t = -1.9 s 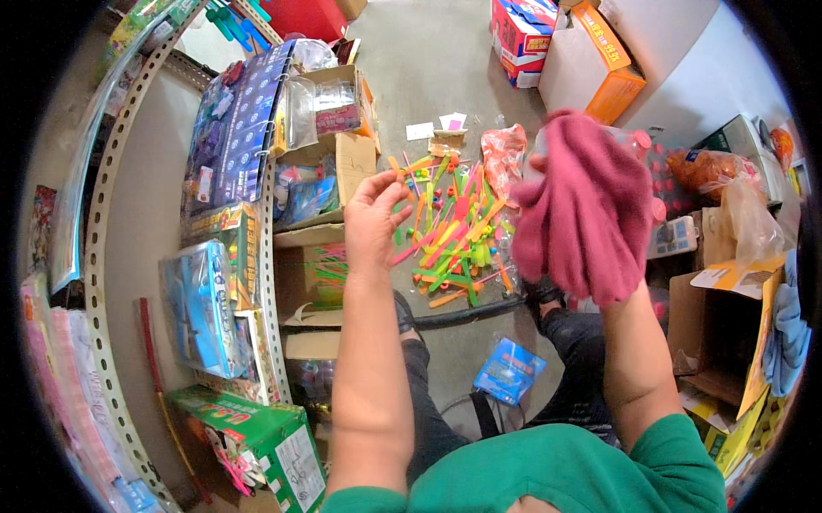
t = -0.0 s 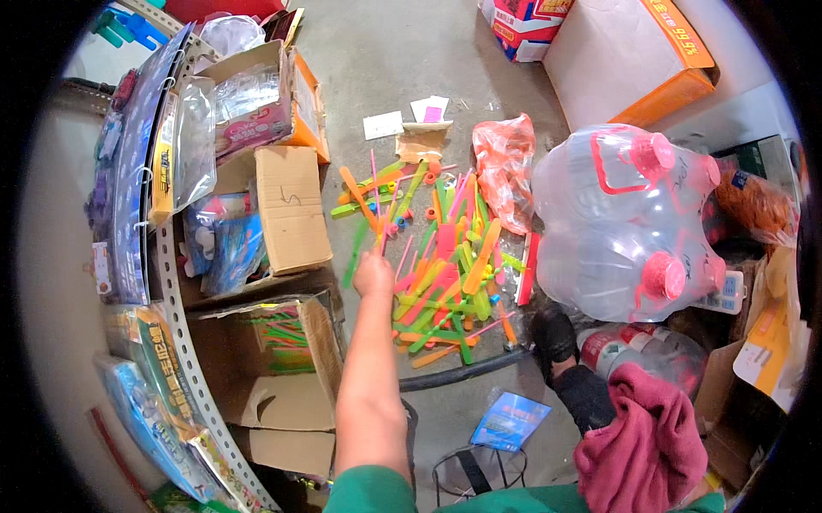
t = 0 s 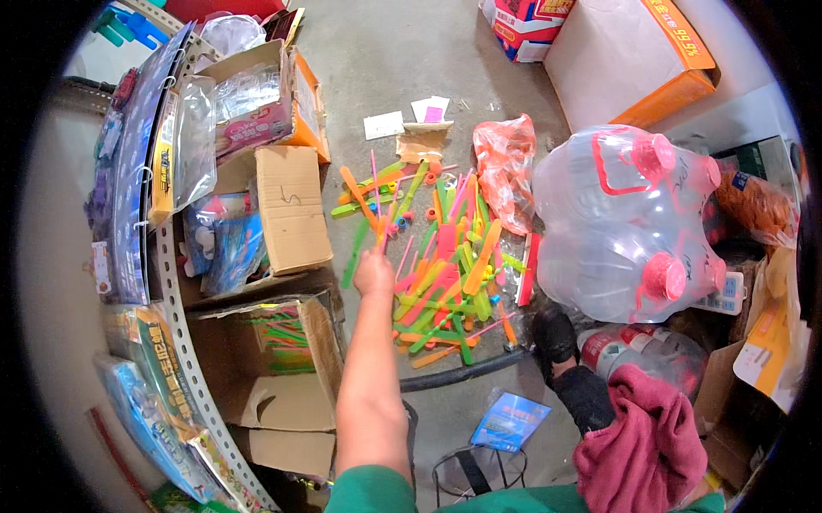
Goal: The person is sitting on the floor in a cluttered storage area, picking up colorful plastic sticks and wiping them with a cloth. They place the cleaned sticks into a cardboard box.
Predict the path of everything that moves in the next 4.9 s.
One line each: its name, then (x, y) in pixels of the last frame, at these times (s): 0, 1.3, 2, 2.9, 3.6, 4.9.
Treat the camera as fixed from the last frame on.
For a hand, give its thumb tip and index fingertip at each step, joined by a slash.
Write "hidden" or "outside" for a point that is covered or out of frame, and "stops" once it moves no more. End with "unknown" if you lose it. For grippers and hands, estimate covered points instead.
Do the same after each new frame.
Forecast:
bunch of pink plastic sticks: (384, 239) (383, 260) (411, 256) (400, 255) (419, 258) (441, 304)
left hand: (383, 256)/(379, 254) (382, 291)/(379, 286) (419, 275)/(405, 266) (415, 271)/(407, 266) (431, 274)/(430, 267) (443, 295)/(474, 277)
right hand: (654, 378)/(633, 356) (608, 358)/(603, 336) (597, 357)/(593, 337) (534, 319)/(532, 307) (560, 340)/(557, 325) (652, 383)/(648, 411)

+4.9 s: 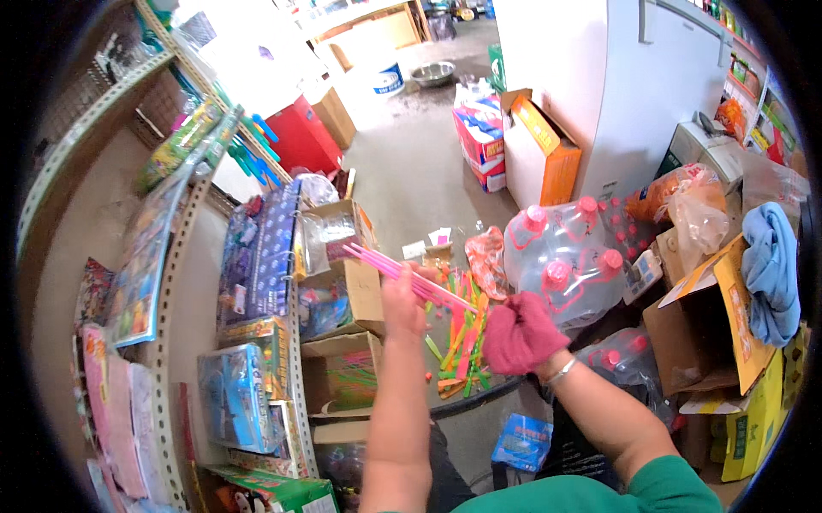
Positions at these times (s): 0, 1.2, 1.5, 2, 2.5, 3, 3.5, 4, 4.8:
maroon cloth: (520, 335) (458, 327) (501, 278) (462, 310) (454, 331) (451, 384) (454, 375) (459, 345) (470, 348)
bunch of pink plastic sticks: (408, 276) (450, 293) (491, 335) (463, 328) (464, 295) (427, 330) (390, 328) (378, 327) (350, 396)
left hand: (407, 271)/(416, 270) (465, 339)/(467, 332) (484, 365)/(488, 364) (468, 344)/(463, 333) (459, 337)/(451, 325) (424, 311)/(442, 312) (362, 308)/(374, 298) (360, 309)/(361, 303) (346, 388)/(344, 386)
right hand: (506, 301)/(504, 309) (447, 325)/(439, 310) (512, 243)/(498, 246) (467, 290)/(463, 281) (450, 301)/(439, 304) (427, 355)/(419, 367) (428, 349)/(431, 361) (449, 326)/(448, 334) (469, 331)/(463, 322)

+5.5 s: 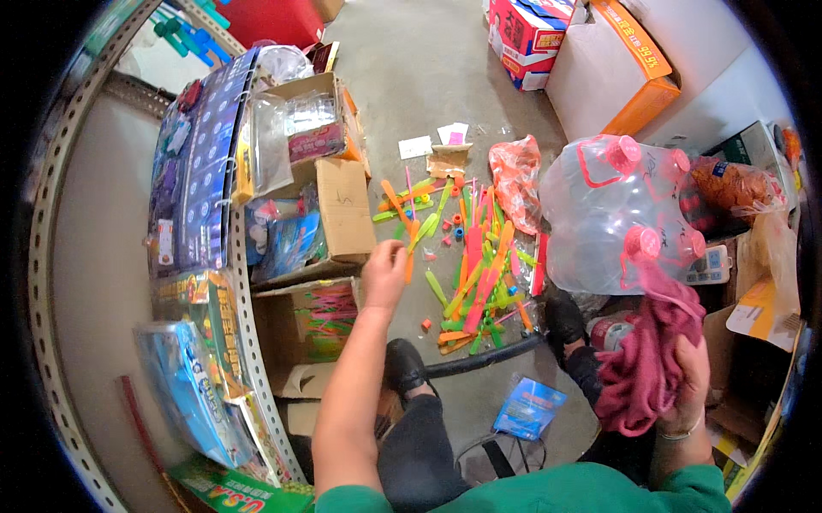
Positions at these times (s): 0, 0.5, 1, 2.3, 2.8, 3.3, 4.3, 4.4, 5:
maroon cloth: (649, 353) (658, 335) (651, 332) hidden (646, 343) (596, 335) (571, 291) (596, 252) (596, 292)
bunch of pink plastic sticks: (410, 187) (409, 188) (449, 197) (486, 202) (445, 204) (482, 222) (548, 339) (560, 320) (577, 287)
left hand: (400, 247)/(398, 246) (413, 215)/(410, 210) (440, 219)/(438, 217) (479, 215)/(475, 215) (451, 201)/(452, 205) (535, 225)/(538, 218) (560, 363)/(541, 349) (544, 372)/(531, 364) (561, 343)/(550, 351)
right hand: (683, 343)/(661, 300) (687, 308)/(670, 296) (678, 312)/(660, 304) unknown

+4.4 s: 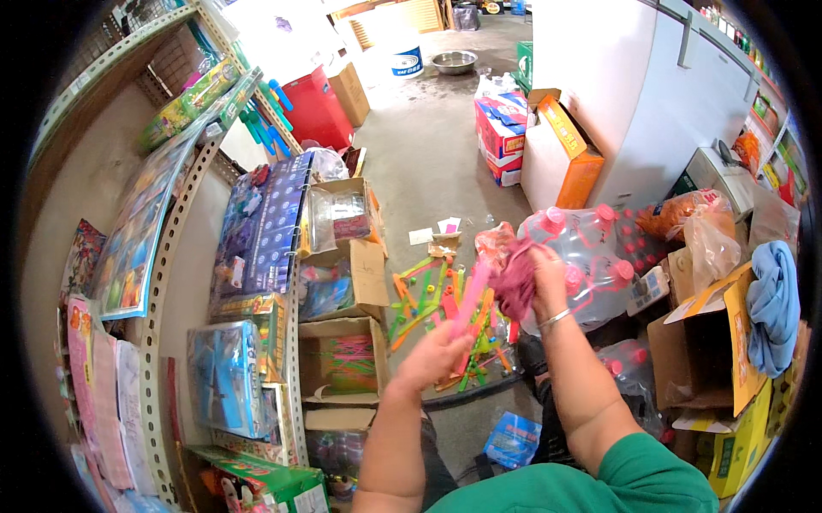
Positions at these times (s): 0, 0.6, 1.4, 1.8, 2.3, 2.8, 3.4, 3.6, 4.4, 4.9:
maroon cloth: (514, 278) (495, 287) (529, 276) (492, 302) (482, 340) (465, 339) (475, 301) (489, 293) (503, 281) (521, 285)
bunch of pink plastic sticks: (470, 299) (481, 284) (453, 277) (454, 294) (395, 315) (430, 296) (472, 296) (487, 285) (491, 295) (502, 301)
left hand: (469, 333)/(467, 336) (478, 316)/(477, 328) (469, 316)/(462, 320) (473, 320)/(465, 314) (356, 288)/(363, 295) (437, 299)/(437, 306) (483, 330)/(482, 318) (483, 333)/(489, 308) (477, 319)/(469, 321) (485, 328)/(472, 332)
right hand: (529, 249)/(523, 242) (486, 277)/(483, 261) (536, 246)/(526, 244) (478, 296)/(475, 286) (469, 341)/(459, 330) (447, 343)/(442, 334) (474, 289)/(461, 294) (483, 280)/(479, 277) (504, 258)/(503, 256) (527, 259)/(527, 254)

